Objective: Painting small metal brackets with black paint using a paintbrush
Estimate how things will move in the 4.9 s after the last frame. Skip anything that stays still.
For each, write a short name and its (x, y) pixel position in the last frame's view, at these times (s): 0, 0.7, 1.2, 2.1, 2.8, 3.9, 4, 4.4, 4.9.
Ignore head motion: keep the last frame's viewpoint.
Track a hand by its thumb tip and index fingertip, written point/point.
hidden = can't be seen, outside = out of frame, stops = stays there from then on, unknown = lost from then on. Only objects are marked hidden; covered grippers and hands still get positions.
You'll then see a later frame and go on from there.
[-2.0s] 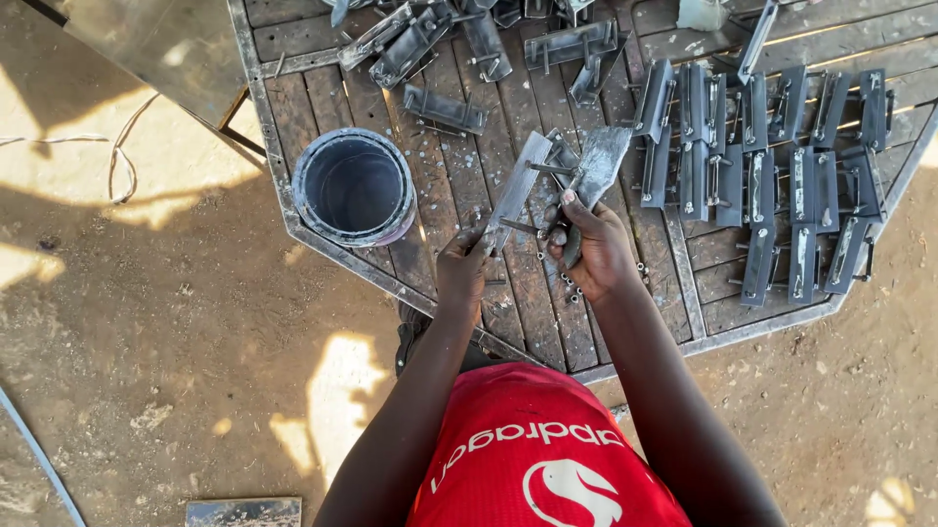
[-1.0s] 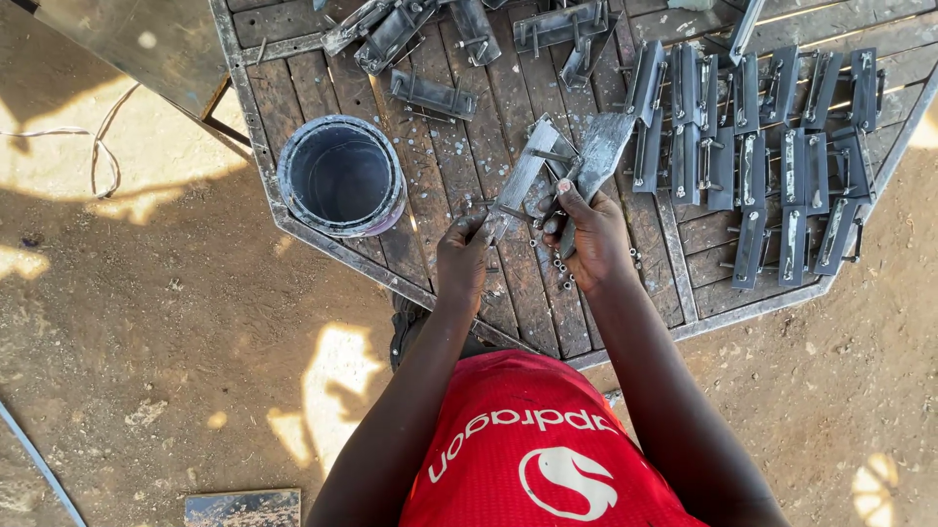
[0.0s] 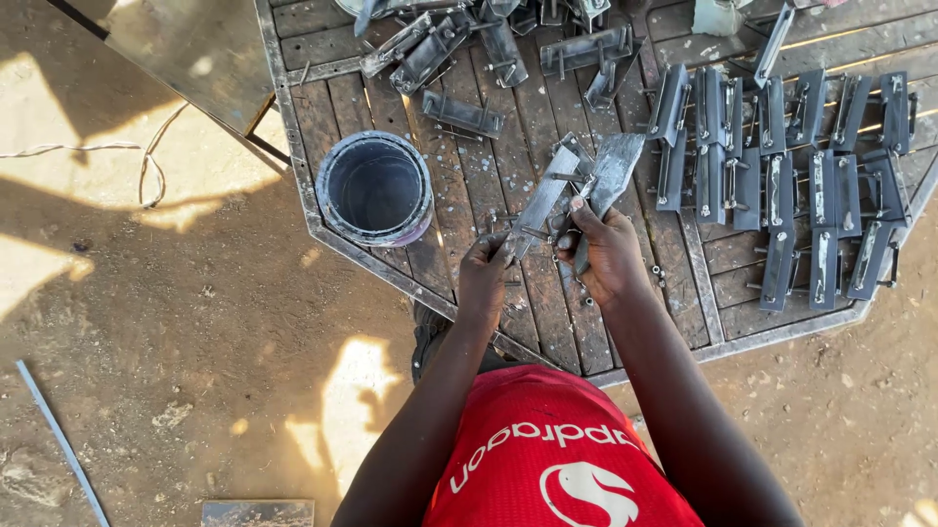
paintbrush: (605, 186) (611, 189) (609, 189) (560, 205) (570, 189) (584, 186) (580, 192) (563, 203) (563, 208)
metal bracket with bolts: (541, 202) (538, 201) (529, 202) (530, 270) (525, 265) (527, 196) (525, 202) (515, 209) (514, 211)
left hand: (510, 243)/(514, 237) (504, 244)/(508, 238) (492, 245)/(496, 236) (507, 253)/(508, 251) (501, 232)/(508, 232) (525, 223)/(539, 236) (540, 221)/(551, 236) (521, 223)/(517, 248) (526, 222)/(513, 241)
right hand: (574, 201)/(571, 212) (579, 204)/(576, 214) (566, 204)/(579, 219) (566, 246)/(556, 222) (553, 227)/(555, 215) (551, 208)/(556, 212) (546, 213)/(552, 218) (529, 224)/(536, 230) (526, 238)/(532, 242)

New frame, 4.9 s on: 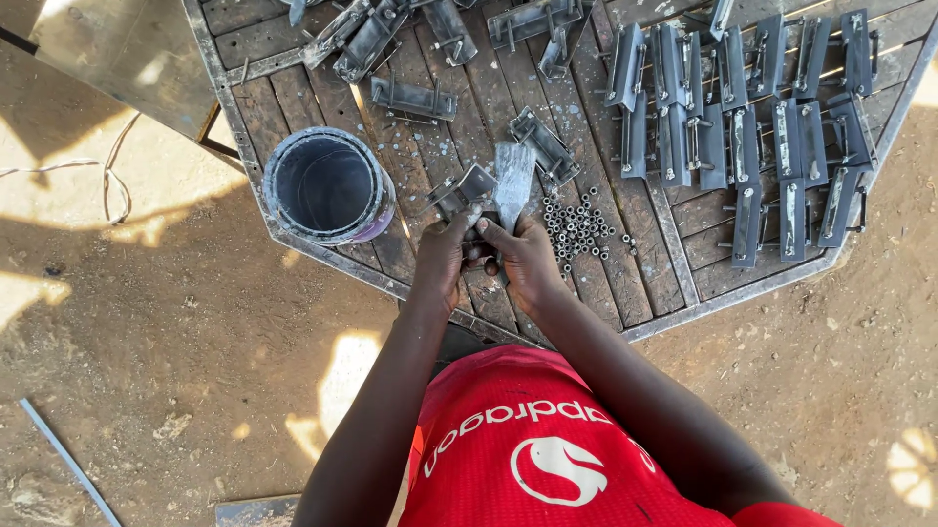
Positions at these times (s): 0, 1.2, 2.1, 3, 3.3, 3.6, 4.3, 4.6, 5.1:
paintbrush: (511, 190) (514, 215) (311, 170) (324, 174) (310, 159) (326, 183) (358, 168) (345, 165) (341, 157)
metal bracket with bolts: (463, 198) (311, 171) (191, 102) (190, 92) (193, 88) (201, 87) (221, 98) (221, 86) (221, 81)
left hand: (476, 208)/(467, 228) (310, 222)/(275, 168) (208, 162)/(147, 85) (210, 158)/(150, 72) (213, 159)/(155, 68) (213, 153)/(163, 66) (239, 157)/(170, 75) (250, 149)/(165, 71) (249, 148)/(166, 63)
right hand: (478, 224)/(485, 228) (525, 250)/(529, 218) (314, 173)/(314, 157) (315, 183)/(322, 167) (303, 168)/(316, 157) (328, 192)/(332, 180) (395, 181)/(398, 188) (386, 186)/(374, 183) (380, 173)/(370, 173)

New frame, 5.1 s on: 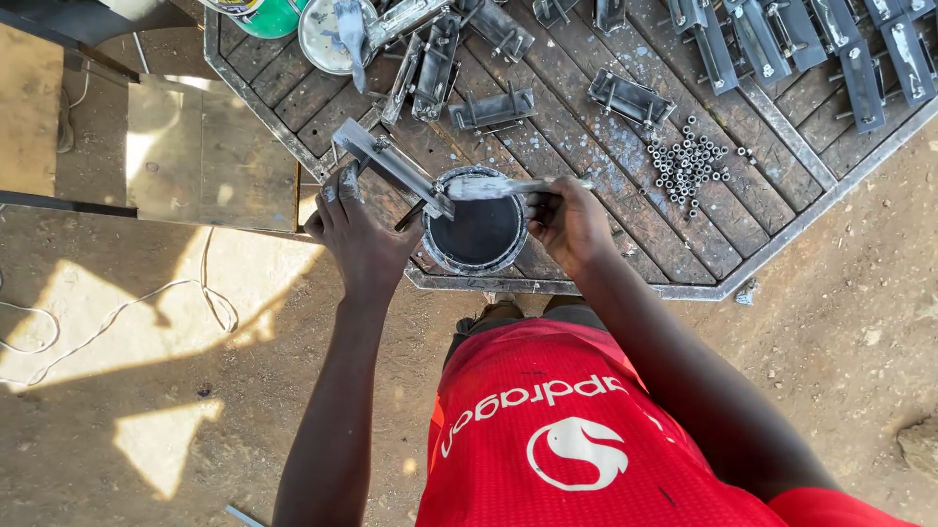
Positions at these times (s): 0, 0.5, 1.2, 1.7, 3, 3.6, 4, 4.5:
paintbrush: (506, 187) (503, 191) (526, 191) (528, 174) (559, 175) (602, 155) (638, 158) (628, 126)
metal bracket with bolts: (391, 167) (391, 157) (417, 139) (424, 137) (471, 192) (490, 165) (503, 163) (492, 172)
left hand: (428, 214)/(348, 172) (436, 208)/(350, 161) (449, 188)/(371, 145) (451, 195)/(380, 138) (487, 179)/(427, 179) (496, 146)/(438, 174) (520, 168)/(445, 164) (507, 159)/(439, 177)
right hand: (549, 186)/(537, 190) (547, 189)/(538, 192) (573, 188)/(562, 192) (575, 174)/(561, 178) (578, 197)/(581, 181) (597, 162)/(586, 157) (544, 148)/(560, 128) (670, 85)/(636, 108)

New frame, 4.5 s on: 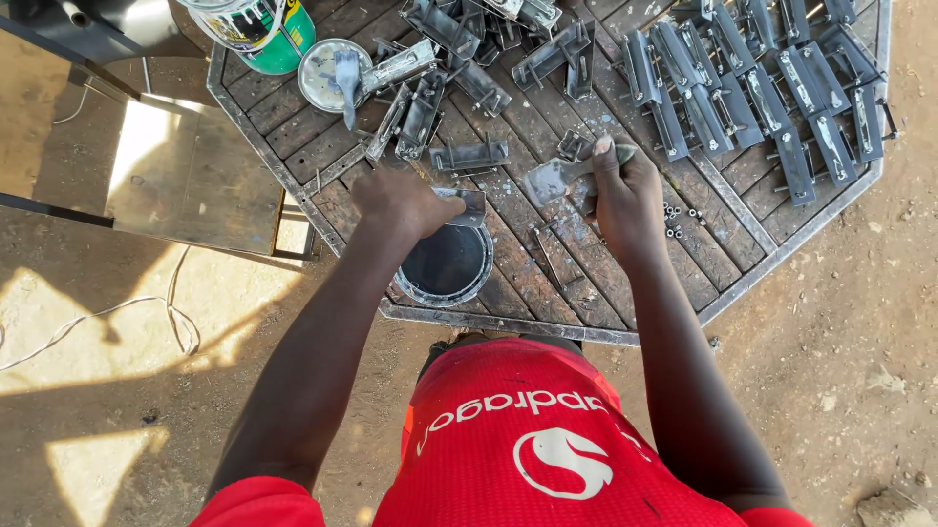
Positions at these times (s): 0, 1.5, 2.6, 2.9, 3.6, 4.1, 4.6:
paintbrush: (572, 171) (529, 177) (608, 188) (642, 208) (624, 278) (693, 244) (695, 246)
metal bracket with bolts: (457, 206) (459, 193) (452, 165) (465, 195) (545, 223) (600, 193) (635, 179)
thin flat metal plate: (547, 256) (547, 256) (547, 256) (547, 256) (558, 241) (672, 164) (660, 179)
left hand: (471, 195)/(408, 207) (479, 184)/(415, 181) (472, 185)/(404, 148) (456, 191)/(430, 237) (520, 204)/(540, 259) (583, 172)/(592, 226) (623, 150)/(623, 211)
right hand: (605, 139)/(580, 157) (542, 191)/(543, 182) (649, 182)/(640, 187) (632, 205)/(627, 203) (574, 263)/(573, 256) (670, 208)/(666, 200) (665, 216)/(660, 209)

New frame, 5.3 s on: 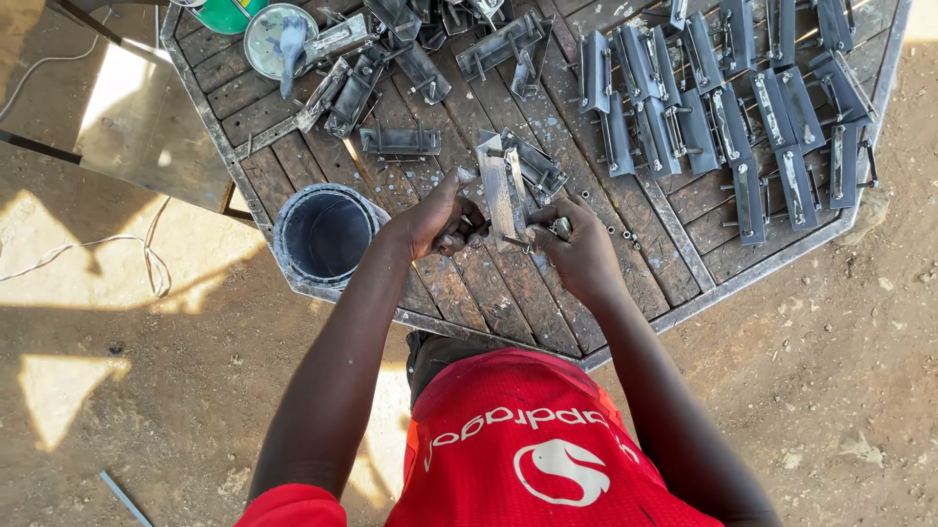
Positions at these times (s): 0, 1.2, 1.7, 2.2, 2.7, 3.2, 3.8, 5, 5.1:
paintbrush: (560, 230) hidden hidden hidden (737, 267) (596, 198) (559, 261) (548, 258) (535, 263)
metal bracket with bolts: (498, 190) (527, 209) (531, 240) (670, 220) (695, 198) (693, 212) stops
thin flat metal plate: (516, 190) (521, 216) (525, 241) hidden hidden hidden hidden hidden hidden
metal bracket with bolts: (538, 165) (538, 165) (538, 165) (538, 165) (538, 165) (519, 164) (482, 206) (506, 129) (506, 129)
metal bracket with bolts: (400, 142) (400, 142) (400, 142) (400, 142) (400, 142) (400, 142) (400, 142) (468, 212) (472, 215)
left hand: (473, 162)/(486, 225) (497, 175)/(517, 239) (508, 206)/(518, 264) (492, 224)/(492, 238) (500, 230)/(500, 241) (488, 243)/(480, 253) (486, 209)/(482, 217) (462, 223)/(460, 213) (467, 228)/(470, 214)
right hand: (529, 232)/(534, 220) (526, 240)/(540, 201) (535, 252)/(549, 228) (663, 233)/(680, 223) (690, 212)/(721, 197) (543, 172)/(546, 162) (488, 239)/(496, 230) (489, 210)/(493, 207) (480, 212)/(484, 212)

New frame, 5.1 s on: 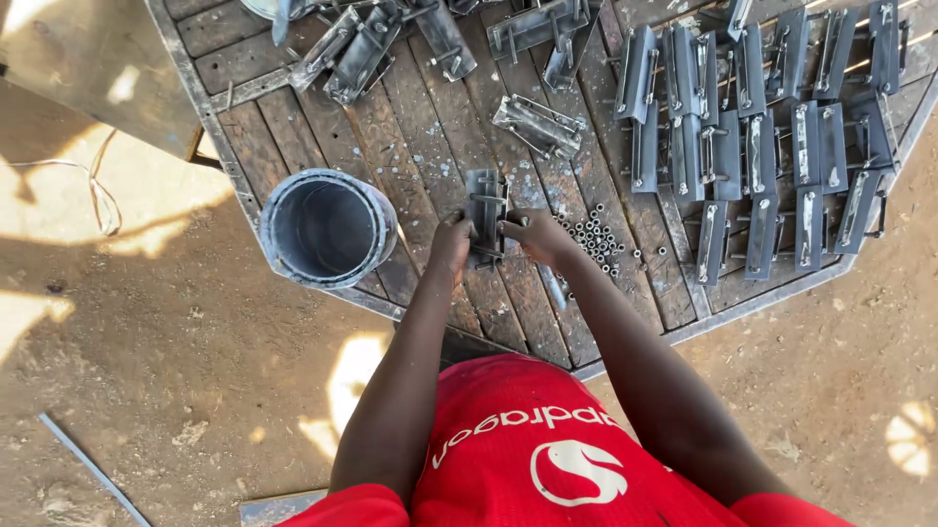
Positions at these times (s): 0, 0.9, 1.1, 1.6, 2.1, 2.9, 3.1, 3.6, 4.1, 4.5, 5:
paintbrush: (550, 281) (563, 206) (530, 219) (486, 271) (509, 258) (525, 237) (558, 302) (533, 312) (573, 310) (547, 287) (564, 301)
metal bracket with bolts: (485, 215) (438, 235) (454, 240) (440, 226) (472, 238) (468, 259) (485, 249) (475, 214) (484, 196) (532, 219) (515, 203)
left hand: (479, 229)/(482, 212) (436, 226)/(432, 228) (464, 248)/(459, 236) (469, 223)/(460, 230) (459, 233)/(463, 234) (461, 248)/(456, 237) (470, 240)/(466, 232) (490, 237)/(482, 237) (472, 237)/(472, 226) (520, 272)/(517, 266) (485, 240)/(484, 247)
right hand: (499, 219)/(501, 217) (549, 214)/(552, 205) (511, 224)/(513, 204) (467, 278)/(465, 261) (494, 264)/(494, 248) (498, 243)/(500, 228) (523, 227)/(524, 226) (504, 250)/(513, 244) (518, 238)/(524, 222) (555, 208)/(555, 201) (543, 219)/(547, 206)

